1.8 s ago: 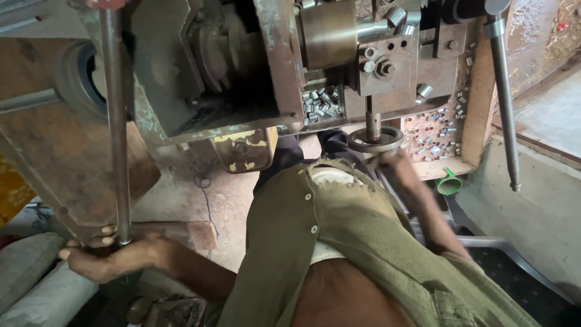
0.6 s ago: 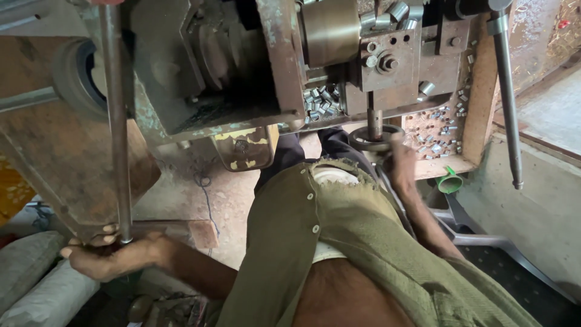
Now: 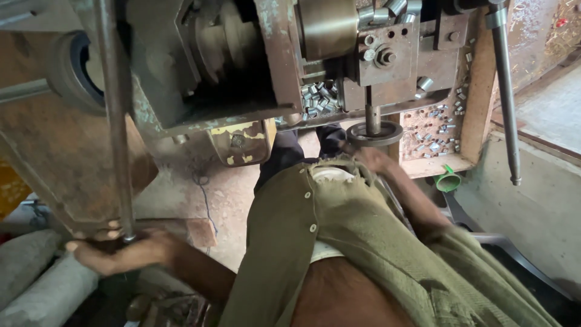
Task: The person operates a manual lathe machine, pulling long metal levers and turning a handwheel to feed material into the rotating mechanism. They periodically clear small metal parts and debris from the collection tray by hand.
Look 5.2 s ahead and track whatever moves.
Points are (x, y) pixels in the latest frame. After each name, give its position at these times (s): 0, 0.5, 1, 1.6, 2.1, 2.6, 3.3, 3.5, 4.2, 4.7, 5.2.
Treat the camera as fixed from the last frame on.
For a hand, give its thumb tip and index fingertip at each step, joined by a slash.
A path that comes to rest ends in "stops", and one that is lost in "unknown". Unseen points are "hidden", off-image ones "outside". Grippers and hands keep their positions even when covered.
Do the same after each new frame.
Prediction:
long steel lever with red tassel: (116, 114) (113, 118) (114, 120) (115, 123) (116, 119) (114, 115) (149, 97) (144, 88) (137, 59) (136, 59) (145, 58)
metal handwheel: (374, 133) (374, 135) (373, 137) (375, 138) (376, 133) (377, 132) (366, 122) (356, 118) stops
handful of small metal sleeves: (399, 9) (399, 9) (399, 9) (399, 9) (399, 9) (399, 9) (399, 9) (399, 9) (399, 9) (399, 9) outside
left hand: (101, 234)/(88, 245) (68, 256)/(94, 239) (69, 256)/(86, 236) (73, 261)/(97, 247) (71, 259)/(98, 244) (70, 257)/(91, 241) (136, 219)/(146, 214) (138, 208)/(146, 204) (184, 166)/(167, 153) (196, 168)/(176, 153) (200, 164)/(187, 154)
right hand: (361, 149)/(355, 141) (378, 148)/(370, 146) (410, 131)/(383, 138) (408, 131)/(394, 149) (384, 149)/(375, 150) (364, 143)/(357, 133) (366, 130)/(362, 122) (372, 138)/(379, 129) (388, 33)/outside outside outside

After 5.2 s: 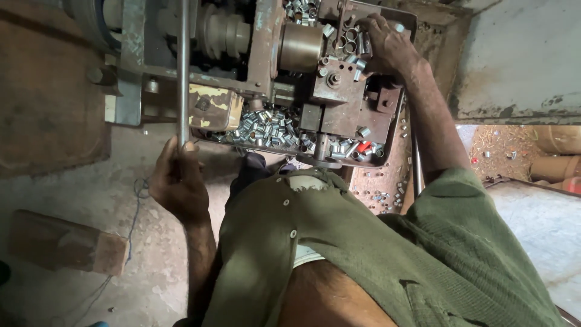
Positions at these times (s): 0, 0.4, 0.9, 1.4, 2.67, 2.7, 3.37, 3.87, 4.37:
long steel lever with red tassel: (183, 53) (181, 52) (177, 51) (180, 53) (187, 55) (187, 54) (180, 59) (176, 60) (170, 65)
handful of small metal sleeves: (355, 45) (358, 46) (359, 41) (348, 42) (355, 32) (356, 32) hidden hidden hidden
left hand: (186, 146)/(178, 136) (185, 150)/(172, 138) (182, 148)/(169, 139) (184, 148)/(171, 140) (187, 146)/(176, 141) (188, 146)/(177, 140) (186, 151)/(174, 144) (183, 155)/(171, 147) (180, 155)/(163, 137)
right hand: (363, 72)/(364, 22) (361, 82)/(362, 27) (357, 68)/(361, 33) (344, 53)/(346, 42) (360, 46)/(360, 38) (362, 46)/(363, 37) (412, 12)/outside (353, 61)/(374, 43) (391, 124)/(385, 121)

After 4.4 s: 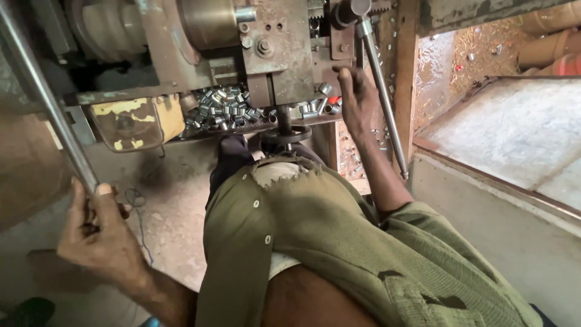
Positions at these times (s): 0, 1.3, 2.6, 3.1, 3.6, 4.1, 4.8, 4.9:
long steel lever with red tassel: (44, 95) (57, 92) (65, 101) (72, 109) (81, 127) (93, 115) (89, 98) (90, 98)
short steel rod: hidden hidden (331, 116) (324, 143) (247, 156) (230, 104) hidden hidden
left hand: (103, 190)/(77, 177) (105, 184)/(81, 162) (128, 192)/(114, 166) (133, 179)/(113, 142) (130, 179)/(116, 139) (137, 173)/(118, 139) (130, 171)/(117, 138) (132, 169)/(120, 137)
right hand: (344, 74)/(340, 71) (349, 102)/(345, 107) (334, 102)/(332, 106) (335, 147)/(331, 151) (270, 159)/(276, 153) (242, 98)/(244, 88) (266, 96)/(270, 87) (264, 93)/(271, 80)

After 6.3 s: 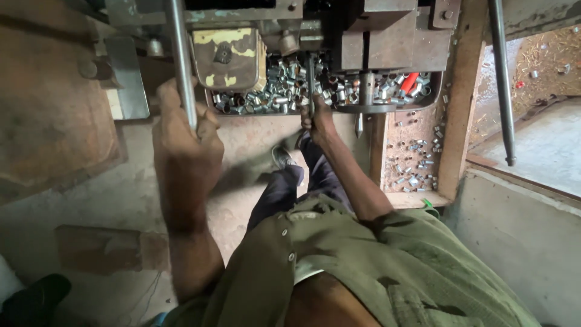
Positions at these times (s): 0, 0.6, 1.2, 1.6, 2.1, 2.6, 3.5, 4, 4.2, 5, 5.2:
long steel lever with red tassel: (177, 23) (206, 63) (215, 74) (223, 69) (318, 215) (318, 215) (318, 215) (120, 154) (116, 139) (141, 104) (147, 97)
steel lever with round hub: (502, 65) (502, 65) (502, 65) (502, 65) (449, 152) (414, 153) (355, 154) (424, 117) (420, 104) (505, 167) (505, 167)
short steel rod: (311, 86) (348, 164) (441, 142) (490, 151) (490, 151) (490, 151) (490, 151) hidden hidden hidden hidden
left hand: (201, 113)/(192, 82) (219, 129)/(207, 81) (204, 167)/(185, 146) (205, 157)/(181, 139) (481, 229)/(518, 221) outside (471, 308)/(460, 309) (167, 251)/(156, 254) (136, 239)/(135, 230) (123, 213)/(141, 201) (130, 205)/(148, 195)
right hand: (316, 94)/(304, 96) (338, 169)/(336, 171) (401, 144)/(406, 144) (429, 147)/(426, 139) (432, 199)/(438, 181) (387, 197)/(400, 178) (374, 186)/(374, 171) (402, 121)/(441, 88) (395, 109)/(420, 102) (397, 133)/(392, 114) (412, 102)/(406, 94)

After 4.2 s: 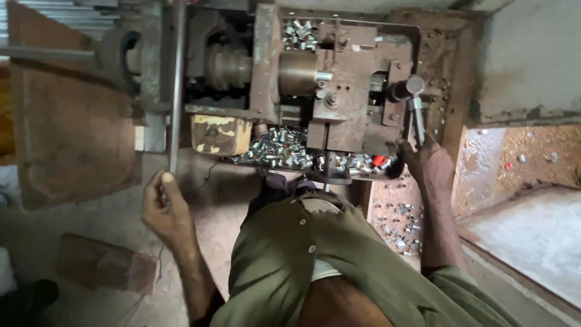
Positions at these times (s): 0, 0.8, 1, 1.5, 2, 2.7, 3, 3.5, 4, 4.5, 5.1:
long steel lever with red tassel: (177, 95) (207, 74) (215, 69) (170, 102) (157, 145) (165, 133) (159, 125) (156, 128) (153, 130) stops
metal handwheel: (328, 177) hidden hidden hidden (348, 189) (356, 216) (357, 229) stops
steel lever with round hub: (420, 138) (474, 190) stops
left hand: (165, 175)/(164, 171) (162, 152)/(176, 150) (171, 146)/(184, 146) (124, 208)/(129, 206) (93, 265)/(97, 253) (77, 226)/(51, 230) (64, 214)/(46, 213) (57, 217)/(46, 214) (47, 216)/(40, 211) (44, 218)/(43, 211) (43, 219)/(48, 208)
right hand: (399, 142)/(421, 142) (397, 148)/(396, 134) (413, 127)/(409, 119) (370, 167)/(378, 155) (329, 189)/(331, 189) (332, 214)/(334, 206) (330, 219)/(329, 219) (366, 237)/(362, 232) (387, 230)/(363, 240) (399, 232)/(374, 247) (403, 232)/(379, 249)

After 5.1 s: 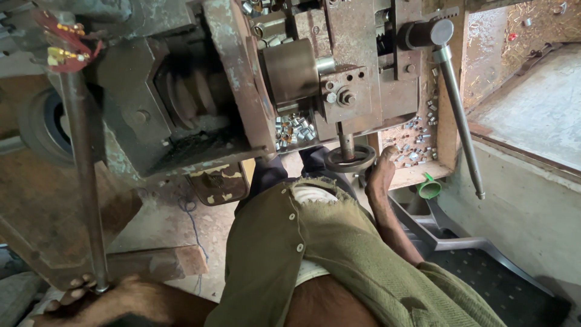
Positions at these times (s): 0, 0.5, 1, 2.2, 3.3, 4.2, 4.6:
left hand: (43, 318)/(43, 302) (43, 315)/(51, 293) (38, 320)/(70, 297) (31, 323)/(64, 297) (35, 326)/(65, 299) (35, 316)/(60, 292) (36, 317)/(64, 298)
right hand: (395, 150)/(376, 171) (396, 143)/(372, 165) (338, 159)/(337, 156) (332, 168)/(333, 158) (390, 144)/(369, 166) (332, 169)/(329, 164) (342, 175)/(336, 175)

